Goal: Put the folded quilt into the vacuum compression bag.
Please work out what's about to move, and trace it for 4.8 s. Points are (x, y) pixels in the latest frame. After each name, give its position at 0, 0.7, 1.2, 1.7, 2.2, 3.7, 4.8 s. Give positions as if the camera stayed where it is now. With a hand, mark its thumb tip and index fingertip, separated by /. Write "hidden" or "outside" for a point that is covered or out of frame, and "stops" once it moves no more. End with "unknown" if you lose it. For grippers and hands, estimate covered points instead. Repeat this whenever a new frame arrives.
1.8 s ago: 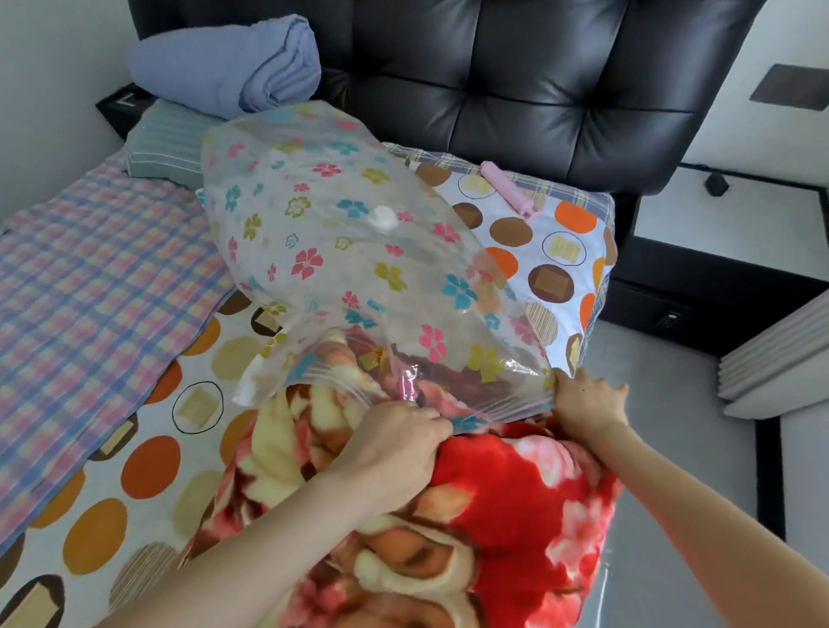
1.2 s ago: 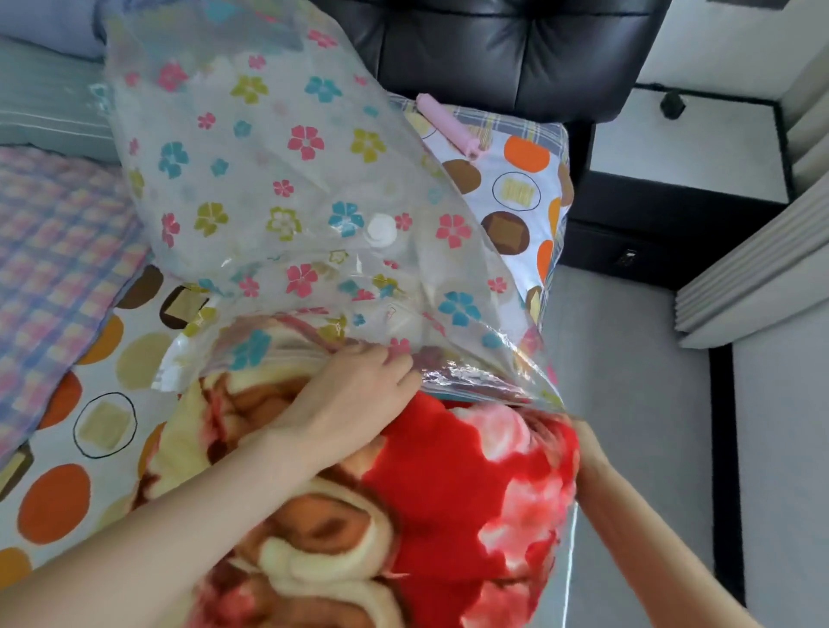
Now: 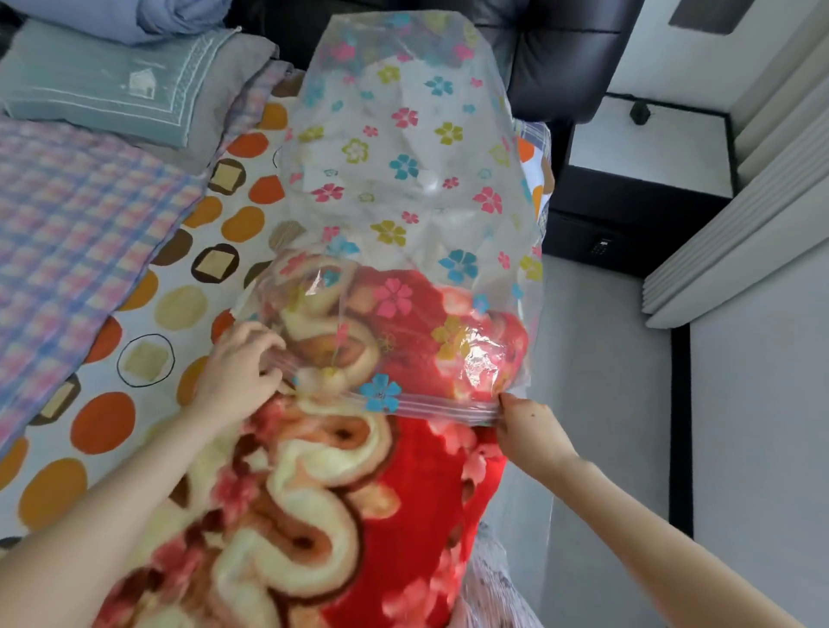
floral vacuum compression bag: (402, 227) (402, 230) (374, 253) (381, 229) (334, 211) (340, 222) (370, 225)
red and cream floral quilt: (343, 473) (343, 473) (317, 477) (284, 424) (287, 425) (327, 418) (321, 439)
left hand: (273, 368)/(280, 346) (247, 299)/(247, 310) (207, 378)/(200, 372) (210, 335)/(217, 353) (211, 342)/(226, 372) (475, 346)/(480, 335) (442, 385)/(424, 385)
right hand: (508, 417)/(503, 412) (509, 416)/(519, 415) (505, 440)/(501, 433) (382, 288)/(388, 297) (221, 318)/(250, 306) (458, 385)/(440, 400) (430, 406)/(449, 387)

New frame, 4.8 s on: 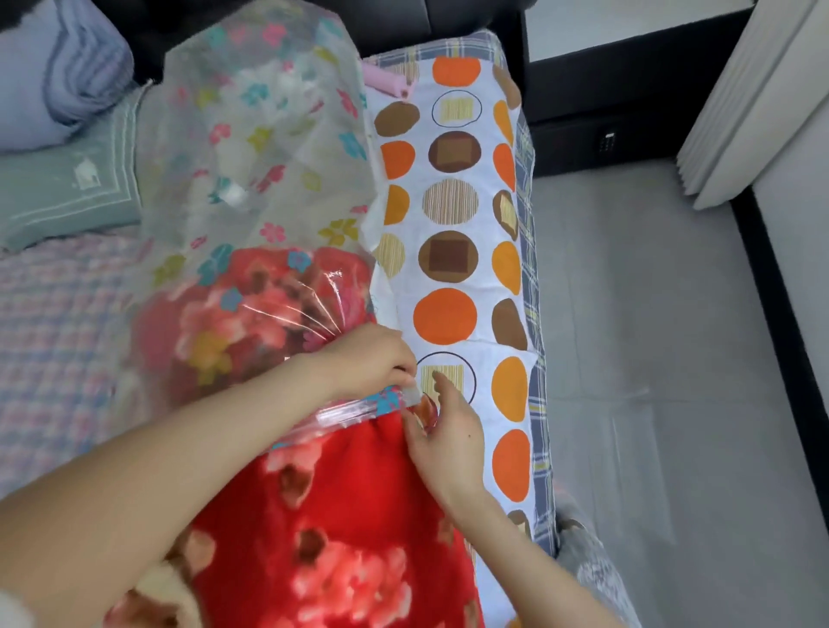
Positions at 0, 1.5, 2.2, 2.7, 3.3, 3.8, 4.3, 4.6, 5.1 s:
floral vacuum compression bag: (259, 227) (256, 258) (212, 276) (164, 355) (101, 448) (88, 474) (94, 432) (123, 407) (220, 338)
red and cream floral quilt: (298, 479) (243, 522) (229, 450) (233, 562) outside outside outside (260, 625) (296, 512)
left hand: (417, 375)/(400, 381) (105, 473)/(121, 479) (174, 438)/(167, 460) (153, 613)/outside outside outside outside (296, 497)/(289, 460) (474, 482)/(464, 438)
right hand: (409, 405)/(429, 374) (171, 444)/(187, 422) (150, 420)/(176, 395) (141, 578)/(160, 539) outside/(187, 580) outside (418, 511)/(414, 506) (478, 404)/(482, 433) (440, 386)/(463, 400)

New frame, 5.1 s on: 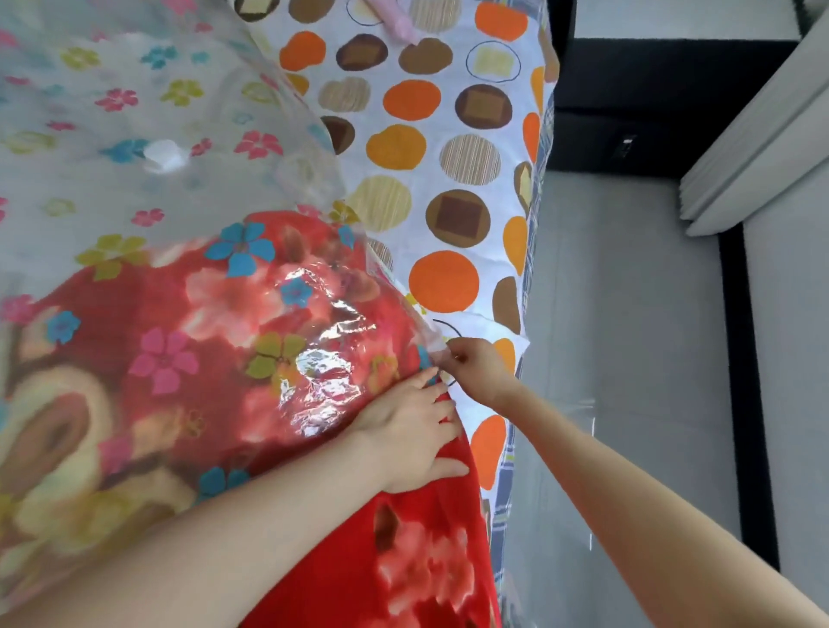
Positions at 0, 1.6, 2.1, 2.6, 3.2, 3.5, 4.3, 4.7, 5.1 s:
floral vacuum compression bag: (181, 240) (193, 279) outside outside outside outside outside outside outside
red and cream floral quilt: (246, 466) (252, 579) (158, 591) (161, 587) (166, 596) (166, 596) (166, 596) outside (314, 575)
left hand: (465, 461)/(456, 412) (184, 518)/(87, 467) outside/(13, 469) outside outside outside outside outside outside
right hand: (434, 353)/(459, 371) (425, 412)/(406, 434) (283, 302)/(328, 421) outside outside/(84, 605) outside/(69, 586) (282, 362)/(238, 354) (308, 419)/(290, 418) (119, 588)/(120, 559)

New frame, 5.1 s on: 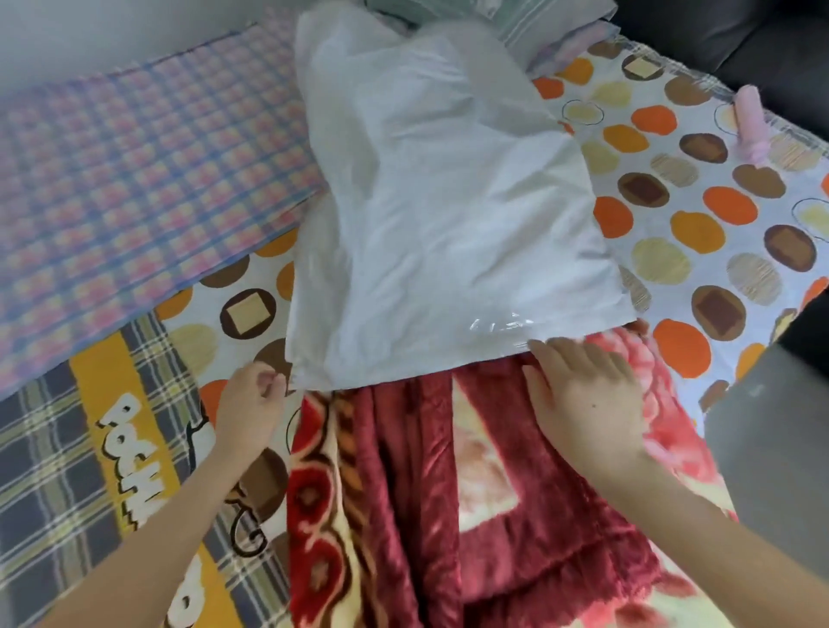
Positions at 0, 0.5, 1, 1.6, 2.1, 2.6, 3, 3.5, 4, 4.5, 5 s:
floral vacuum compression bag: (447, 214) (420, 226) (390, 258) (426, 225) (511, 200) (510, 207) (512, 209) (475, 223) (489, 237) (489, 246) (489, 246)
red and cream floral quilt: (479, 460) (479, 460) (479, 460) (479, 460) (535, 424) (523, 421) (537, 444) (531, 474) (566, 541) (515, 509) (474, 524)
left hand: (282, 373)/(276, 380) (296, 378)/(288, 403) (298, 431)/(295, 457) (532, 312)/(518, 311) (630, 318)/(628, 301) (620, 307)/(614, 303) (648, 324)/(619, 321) (627, 391)/(600, 393) (613, 463)/(614, 460) (447, 377)/(443, 360) (316, 419)/(311, 435)
right hand: (543, 361)/(540, 348) (341, 485)/(352, 426) (368, 488)/(358, 467) (672, 352)/(687, 353) (644, 333)/(610, 357) (621, 347)/(627, 366) (627, 350)/(608, 354) (632, 381)/(630, 379) (628, 418)/(630, 429) (699, 505)/(709, 485) (377, 468)/(365, 414)

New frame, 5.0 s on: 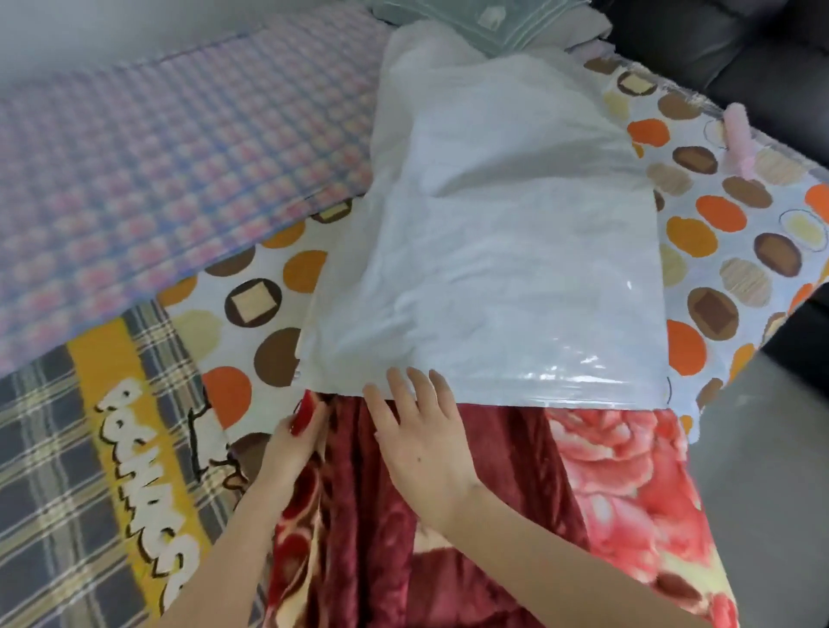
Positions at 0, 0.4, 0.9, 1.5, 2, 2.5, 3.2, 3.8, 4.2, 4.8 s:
floral vacuum compression bag: (499, 240) (499, 236) (480, 204) (477, 242) (474, 245) (484, 252) (542, 122) (606, 57) (638, 40) (658, 79)
red and cream floral quilt: (486, 505) (429, 489) (419, 486) (469, 538) (485, 542) (491, 511) (637, 340) (819, 223) outside (812, 271)
left hand: (328, 399)/(321, 418) (298, 441)/(302, 440) (334, 431)/(335, 417) (346, 459)/(335, 423) (334, 414)/(327, 406) (342, 396)/(360, 396) (593, 166)/(558, 239) (790, 120)/(772, 146) outside (680, 285)/(657, 260)
right hand: (392, 445)/(382, 389) (332, 402)/(316, 365) (349, 372)/(338, 381) (411, 447)/(394, 462) (455, 477)/(465, 444) (413, 483)/(406, 395) (684, 265)/(632, 200) (779, 168)/(783, 111) outside outside

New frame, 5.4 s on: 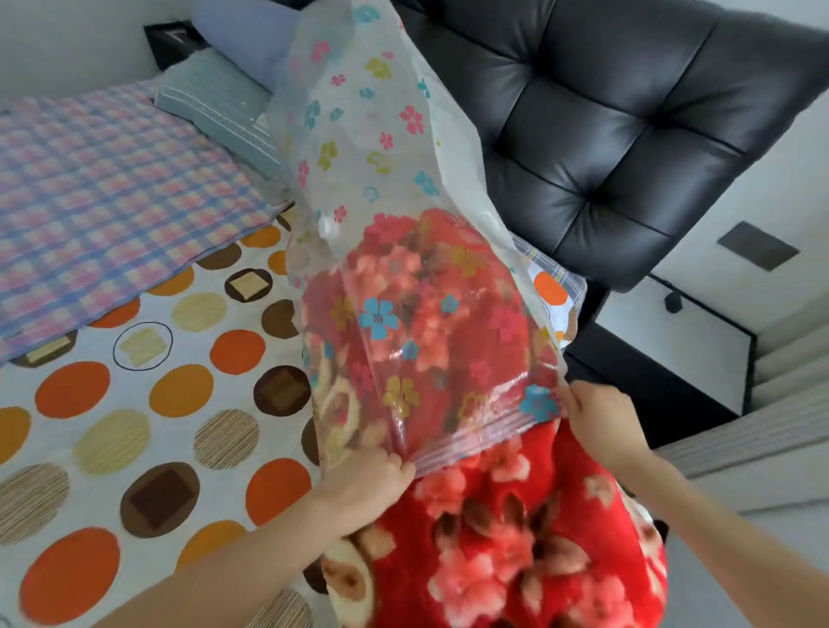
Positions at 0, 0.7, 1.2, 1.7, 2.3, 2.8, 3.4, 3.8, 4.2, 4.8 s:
floral vacuum compression bag: (408, 246) (413, 264) (415, 251) (333, 212) (287, 240) (269, 275) (271, 277) (244, 277) (264, 265) (260, 281)
red and cream floral quilt: (473, 447) (461, 440) (466, 438) (449, 415) (413, 366) (403, 384) (398, 378) (425, 369) (423, 371) (416, 367)
left hand: (349, 522)/(373, 500) (379, 464)/(366, 439) (307, 457)/(324, 441) (325, 457)/(357, 435) (350, 359)/(346, 348) (275, 473)/(241, 448) (284, 454)/(275, 441) (319, 402)/(303, 396) (336, 435)/(323, 410) (354, 452)/(343, 443)
right hand: (561, 395)/(580, 410) (573, 387)/(577, 408) (588, 374)/(583, 396) (532, 353)/(526, 368) (400, 429)/(415, 401) (326, 515)/(320, 449) (373, 424)/(366, 401) (370, 403)/(364, 374) (415, 446)/(432, 401) (411, 376)/(412, 376)

